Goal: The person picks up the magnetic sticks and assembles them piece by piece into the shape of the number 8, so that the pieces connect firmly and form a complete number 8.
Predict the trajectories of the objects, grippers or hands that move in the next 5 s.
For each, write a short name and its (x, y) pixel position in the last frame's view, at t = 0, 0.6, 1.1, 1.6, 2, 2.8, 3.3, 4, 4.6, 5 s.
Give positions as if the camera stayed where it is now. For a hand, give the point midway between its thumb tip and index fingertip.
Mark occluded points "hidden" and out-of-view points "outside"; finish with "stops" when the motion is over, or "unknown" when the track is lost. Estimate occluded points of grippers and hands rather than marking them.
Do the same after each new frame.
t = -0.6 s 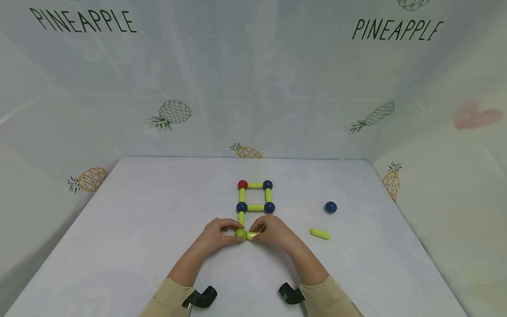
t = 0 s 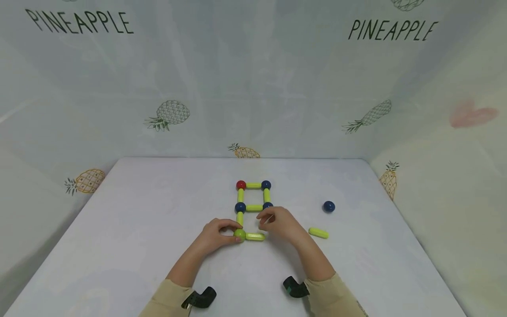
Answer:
dark blue magnetic ball: (329, 207) (329, 207) (329, 207) (329, 207) (329, 207) (328, 206) (319, 208) (305, 215) (292, 225) (285, 228)
right hand: (259, 226) (284, 212) (305, 208) (321, 207) (328, 206) (330, 207) (321, 208) (304, 216) (291, 227) (284, 233)

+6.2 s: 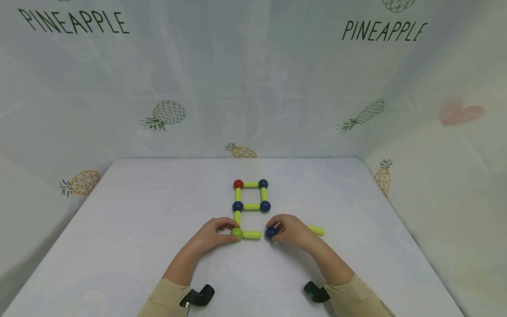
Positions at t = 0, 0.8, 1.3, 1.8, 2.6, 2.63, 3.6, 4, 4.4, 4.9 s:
right hand: (270, 238) (267, 238) (267, 238) (267, 238) (281, 232) (282, 232) (303, 230) (308, 233) stops

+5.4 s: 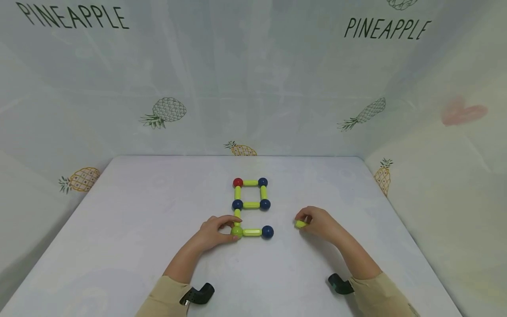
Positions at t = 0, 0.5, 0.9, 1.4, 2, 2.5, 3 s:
lime green magnetic stick: (302, 225) (290, 220) (283, 217) (273, 211) (267, 212) (267, 216) (266, 217)
right hand: (302, 229) (289, 224) (280, 220) (271, 212) (266, 209) (265, 212) (266, 214)

